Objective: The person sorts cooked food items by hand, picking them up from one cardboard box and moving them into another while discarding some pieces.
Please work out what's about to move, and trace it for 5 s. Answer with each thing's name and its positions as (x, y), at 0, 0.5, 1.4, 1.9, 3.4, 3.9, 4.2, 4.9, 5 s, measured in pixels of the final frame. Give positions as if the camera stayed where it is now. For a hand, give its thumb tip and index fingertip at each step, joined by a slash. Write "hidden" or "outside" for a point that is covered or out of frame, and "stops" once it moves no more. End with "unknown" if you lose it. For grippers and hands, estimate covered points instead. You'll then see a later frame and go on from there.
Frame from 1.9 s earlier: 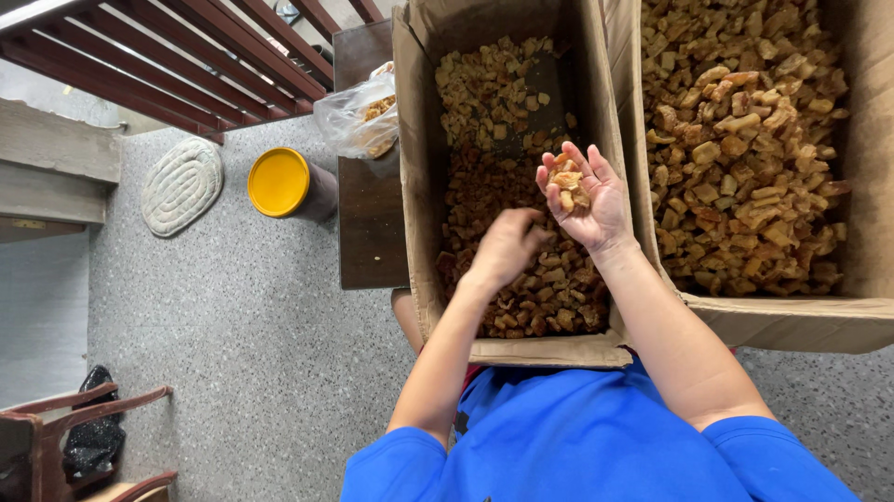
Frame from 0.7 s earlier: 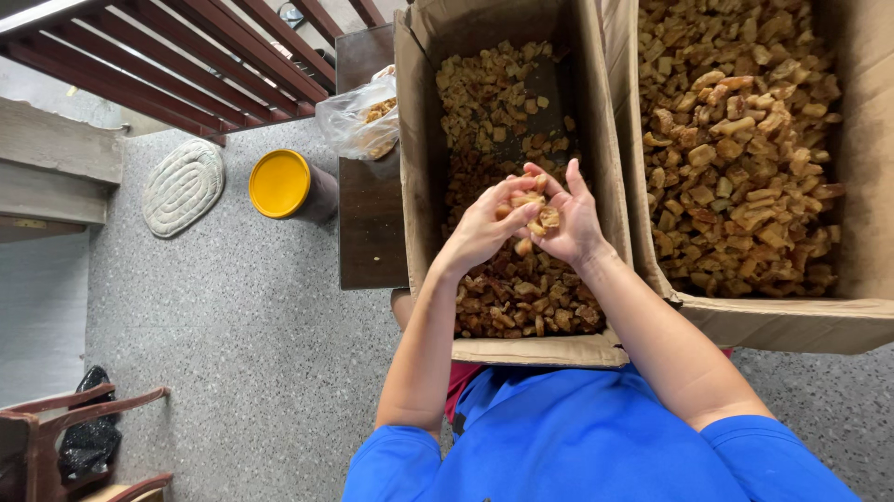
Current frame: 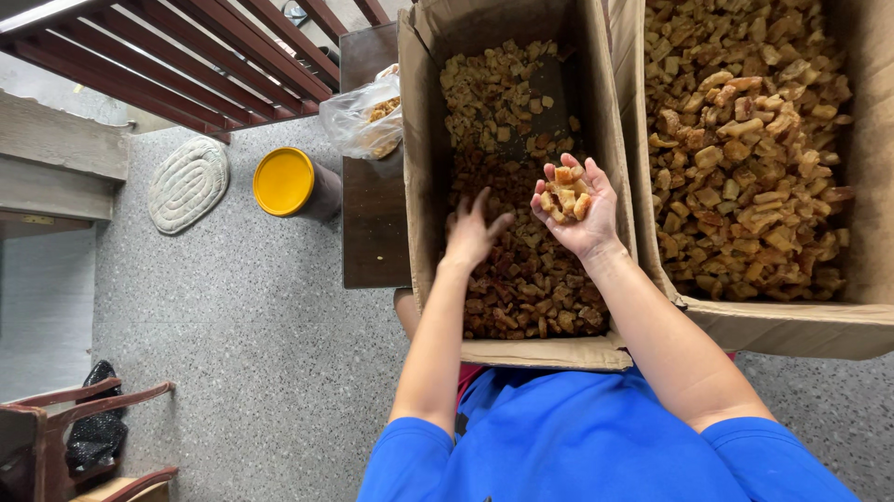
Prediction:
handful of fried food pieces: (564, 195) (557, 202) (548, 206) (546, 204) (562, 196) (562, 204) (557, 199) (561, 195) (573, 189)
left hand: (514, 215)/(484, 184) (478, 251)/(471, 241) (515, 174)/(528, 162) (513, 186)/(516, 164) (476, 253)/(491, 242) (534, 198)/(553, 191) (530, 184)/(541, 152) (462, 225)/(460, 210) (463, 227)/(461, 212)
right hand: (589, 159)/(567, 159) (587, 163)/(551, 163) (572, 170)/(533, 168) (572, 174)/(534, 165) (590, 162)/(555, 156) (581, 172)/(542, 161) (583, 170)/(543, 160) (585, 161)/(557, 162) (594, 154)/(566, 163)

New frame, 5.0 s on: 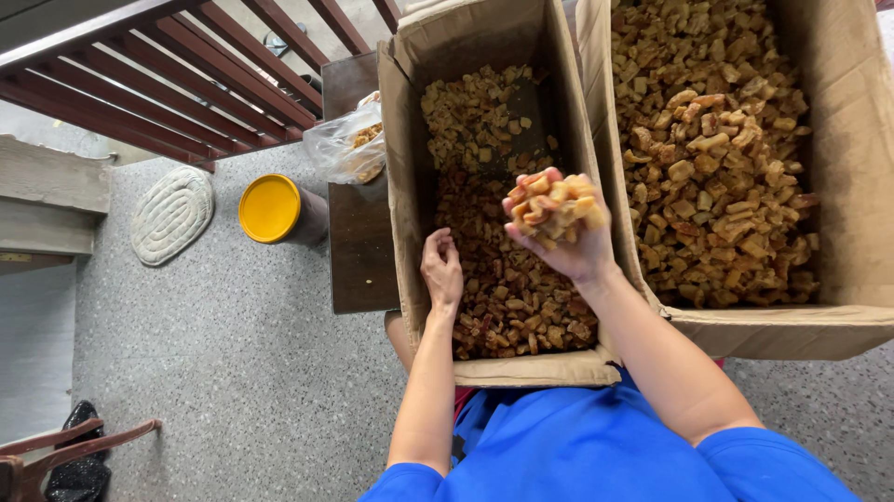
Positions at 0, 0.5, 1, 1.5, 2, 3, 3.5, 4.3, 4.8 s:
handful of fried food pieces: (555, 208) (699, 106) hidden hidden hidden hidden hidden hidden hidden
handful of fried food pieces: hidden hidden hidden hidden (489, 243) (520, 229) (538, 223) (527, 224) (524, 228)
left hand: (450, 247)/(447, 231) (451, 246)/(446, 235) (472, 244)/(443, 223) (510, 348)/(493, 296) (469, 216)/(488, 214) (470, 222)/(462, 210) (553, 348)/(562, 297) (498, 218)/(503, 214) (477, 209)/(480, 192)
right hand: (573, 174)/(546, 183) (730, 66)/(691, 68) (576, 127)/(575, 116) (532, 202)/(529, 195) (541, 193)/(535, 193) (542, 189)/(509, 196) (560, 187)/(532, 191) (555, 186)/(516, 187) (549, 188)/(514, 189)

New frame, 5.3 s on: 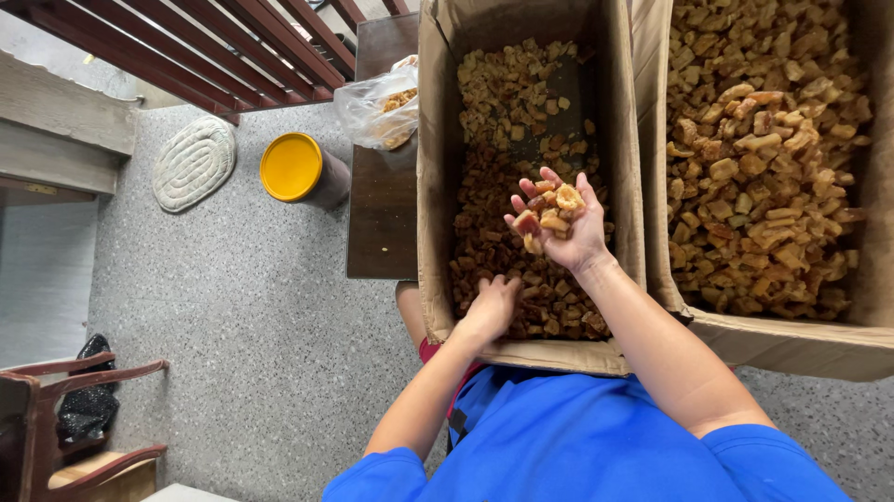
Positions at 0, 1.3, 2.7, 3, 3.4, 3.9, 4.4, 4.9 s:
handful of fried food pieces: (550, 213) (538, 211) (541, 212) (640, 203) (714, 93) hidden hidden hidden
left hand: (517, 301)/(519, 288) (524, 184)/(528, 184) (451, 199)/(454, 191) (468, 216)/(467, 209) (465, 211)/(465, 208) (486, 204)/(457, 184) (539, 309)/(540, 265) (536, 257)/(531, 239)
right hand: (582, 175)/(544, 173) (569, 182)/(529, 183) (560, 176)/(533, 175) (669, 170)/(651, 178) (765, 30)/(738, 43) (560, 155)/(558, 147) (566, 145)/(564, 140) (566, 165)/(568, 163)

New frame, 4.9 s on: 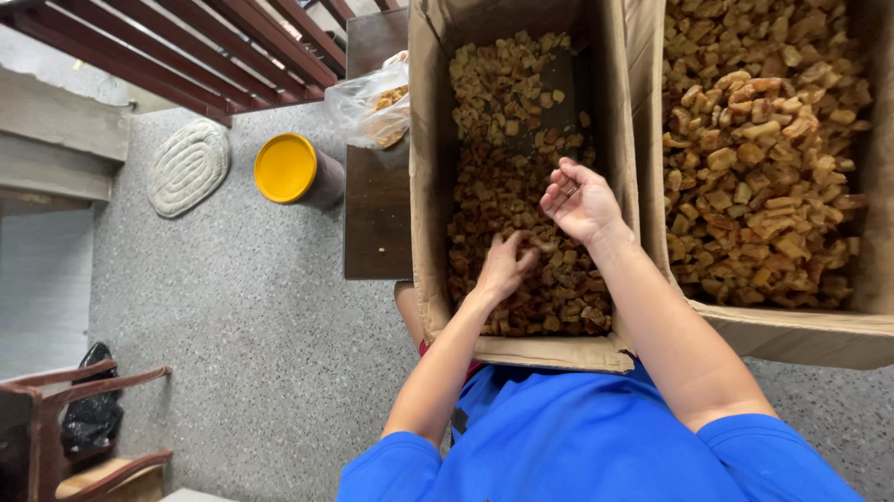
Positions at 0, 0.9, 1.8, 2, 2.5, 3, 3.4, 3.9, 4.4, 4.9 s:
handful of fried food pieces: hidden (542, 204) (562, 199) (550, 205) (557, 201) (565, 202) (546, 215) (560, 208) (581, 194) (564, 199)
left hand: (534, 253)/(530, 235) (536, 334)/(491, 278) (458, 193)/(491, 196) (472, 184)/(504, 187) (470, 185)/(499, 198) (464, 184)/(495, 184) (483, 172)/(505, 169) (507, 171)/(507, 158) (556, 255)/(543, 222) (459, 203)/(468, 207)
right hand: (564, 160)/(566, 158) (566, 165)/(535, 172) (589, 165)/(560, 160) (579, 167)/(543, 168) (568, 166)/(551, 168) (577, 165)/(560, 165) (569, 172)/(535, 180) (591, 160)/(550, 170) (615, 153)/(585, 155) (587, 160)/(557, 158)

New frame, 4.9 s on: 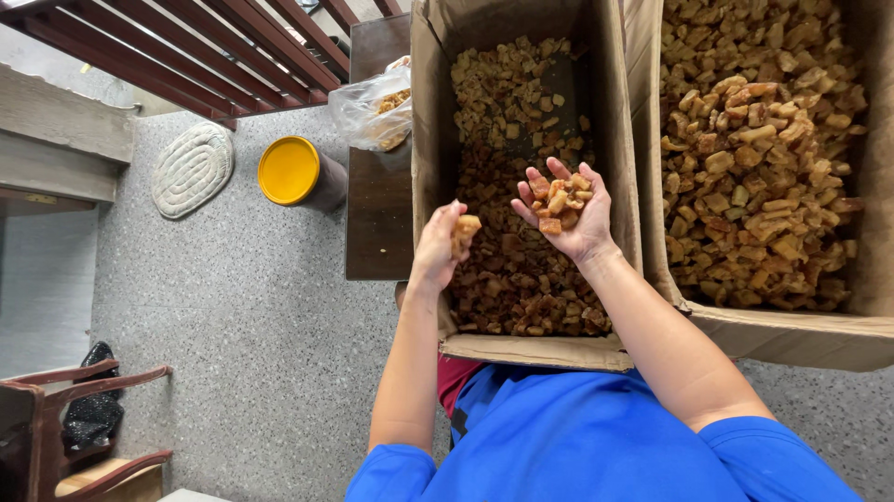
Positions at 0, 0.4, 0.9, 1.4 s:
handful of fried food pieces: (560, 201) (542, 208) (559, 195) (568, 195)
left hand: (457, 205)/(466, 210) (523, 161)/(540, 170) (464, 161)/(469, 154) (505, 262)/(512, 230)
right hand: (583, 162)/(553, 160) (568, 171)/(528, 163) (589, 160)/(556, 153) (598, 162)/(570, 155)

